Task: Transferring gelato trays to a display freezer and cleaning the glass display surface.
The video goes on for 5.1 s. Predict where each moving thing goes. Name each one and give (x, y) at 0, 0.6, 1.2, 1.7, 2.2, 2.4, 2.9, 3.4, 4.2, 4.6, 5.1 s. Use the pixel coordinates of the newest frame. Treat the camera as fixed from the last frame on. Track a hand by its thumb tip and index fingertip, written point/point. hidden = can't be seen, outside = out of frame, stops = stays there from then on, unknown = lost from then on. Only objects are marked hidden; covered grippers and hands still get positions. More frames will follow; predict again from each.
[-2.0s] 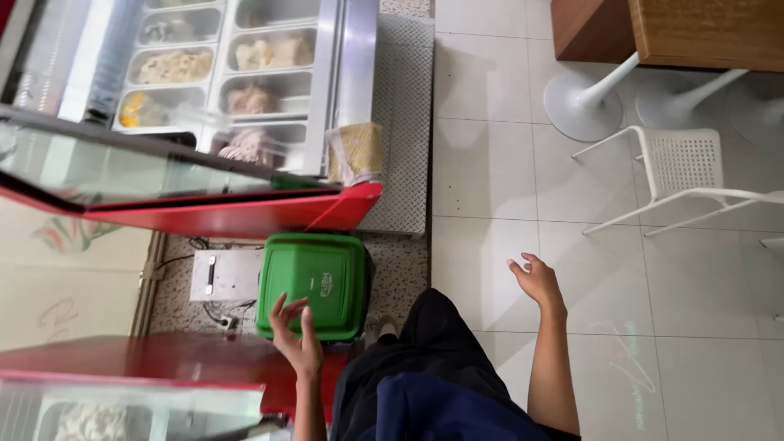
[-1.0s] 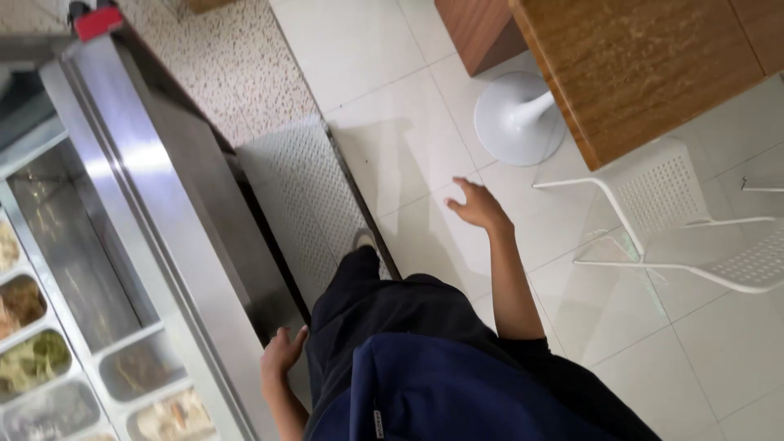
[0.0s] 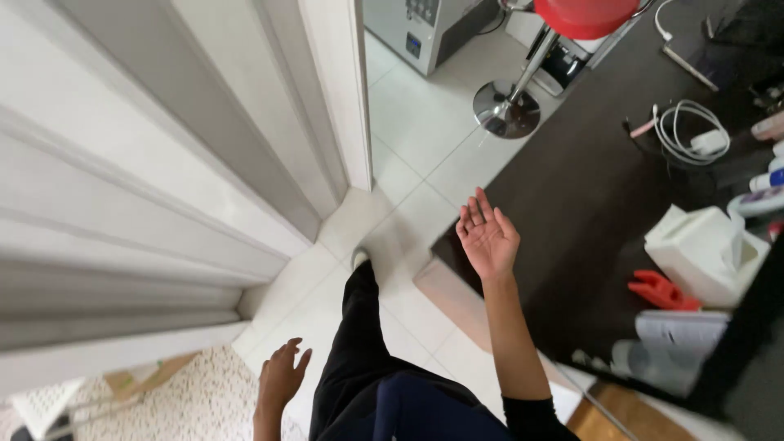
left hand: (311, 357)/(299, 344) (387, 53)/(389, 44) outside outside outside outside outside outside outside outside outside
right hand: (496, 216)/(475, 196) (482, 71)/(472, 65) outside outside outside outside outside outside outside outside outside

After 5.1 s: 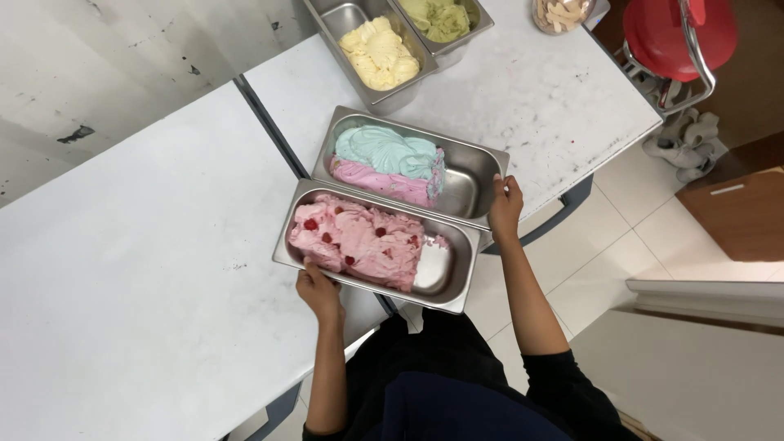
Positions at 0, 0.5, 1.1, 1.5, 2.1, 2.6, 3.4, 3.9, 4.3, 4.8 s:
steel tray of pink berry gelato: (375, 245) (375, 250) (359, 259) (489, 265) (693, 168) outside outside outside outside outside
steel tray of pink and blue gelato: (410, 165) (408, 162) (397, 168) (511, 184) (774, 94) outside outside outside outside outside
left hand: (308, 259)/(323, 275) (281, 171)/(288, 187) (316, 172)/(315, 177) (424, 156)/(423, 163) (695, 57)/(685, 63) outside outside outside outside outside
right hand: (498, 176)/(497, 192) (492, 203)/(482, 219) (494, 206)/(487, 219) (656, 208)/(651, 226) outside outside outside outside outside outside

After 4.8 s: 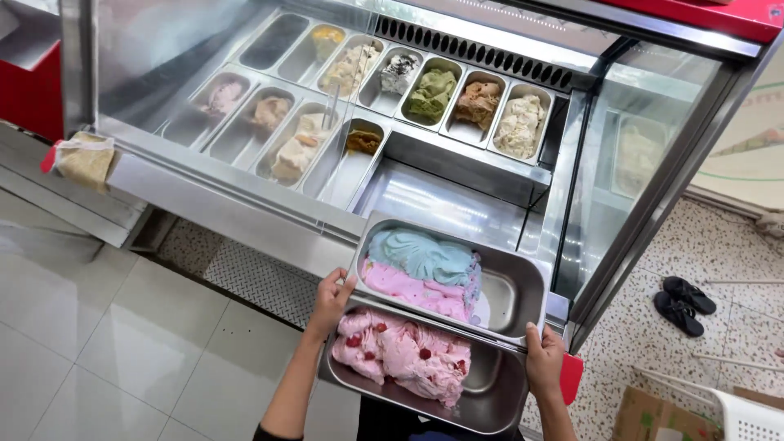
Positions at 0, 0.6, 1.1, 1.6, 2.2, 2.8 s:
steel tray of pink berry gelato: (424, 365) (391, 292) (387, 256) (392, 244) (386, 254) (386, 244)
steel tray of pink and blue gelato: (450, 278) (474, 260) (473, 253) (477, 261) (502, 191) (409, 161)
left hand: (354, 279)/(350, 284) (411, 193)/(403, 196) (437, 183)/(426, 185) (436, 183)/(429, 187) (351, 250)/(351, 257) (362, 250)/(358, 255)
right hand: (531, 325)/(524, 333) (487, 351)/(475, 353) (463, 350)/(510, 370) (510, 239)/(503, 246) (509, 156)/(531, 169) (425, 144)/(436, 155)

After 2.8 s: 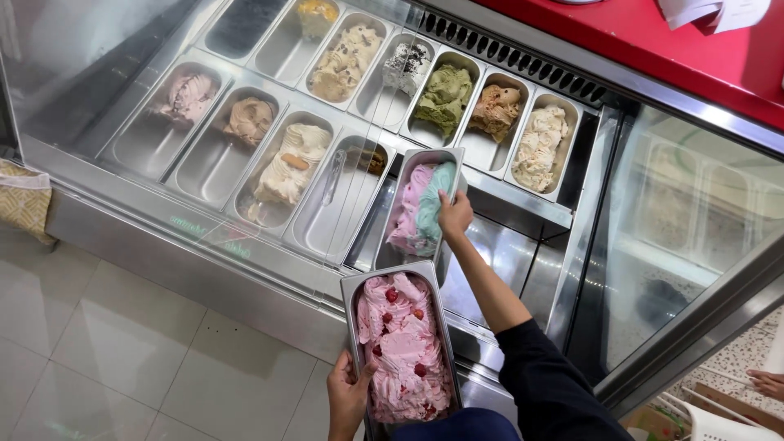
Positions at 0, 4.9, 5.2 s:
left hand: (375, 362)/(369, 361) outside outside
right hand: (439, 191)/(450, 202) outside outside

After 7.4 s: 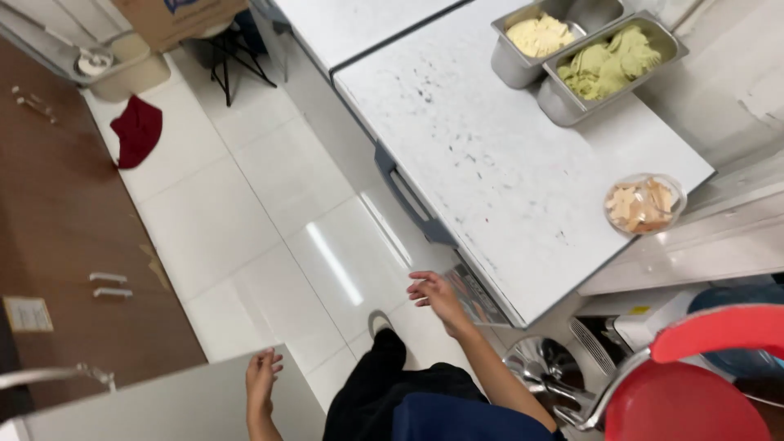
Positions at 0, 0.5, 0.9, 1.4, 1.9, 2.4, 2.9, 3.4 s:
steel tray of yellow gelato: (551, 33) (551, 33) (551, 33) (551, 33) (501, 29) (442, 31) (410, 38) (401, 64)
steel tray of green gelato: (610, 65) (610, 65) (603, 73) (606, 73) (538, 66) (477, 75) (501, 100) (514, 90)
left hand: (271, 348)/(273, 352) (261, 197)/(269, 205) (201, 162)/(201, 175) (220, 80)/(221, 92) outside (378, 17)/(376, 28) outside outside
right hand: (420, 284)/(410, 276) (539, 112)/(526, 118) (563, 90)/(551, 90) (555, 82)/(555, 92) (483, 67)/(488, 74) (417, 84)/(411, 88) (471, 137)/(459, 137) (515, 122)/(505, 126)

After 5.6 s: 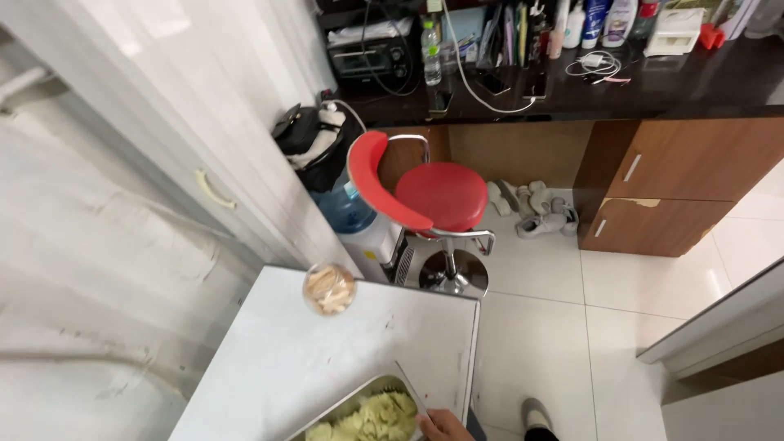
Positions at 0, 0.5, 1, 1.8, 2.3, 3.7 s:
steel tray of yellow gelato: hidden (603, 259) (635, 152) outside outside outside
steel tray of green gelato: hidden (513, 219) (634, 112) outside outside outside

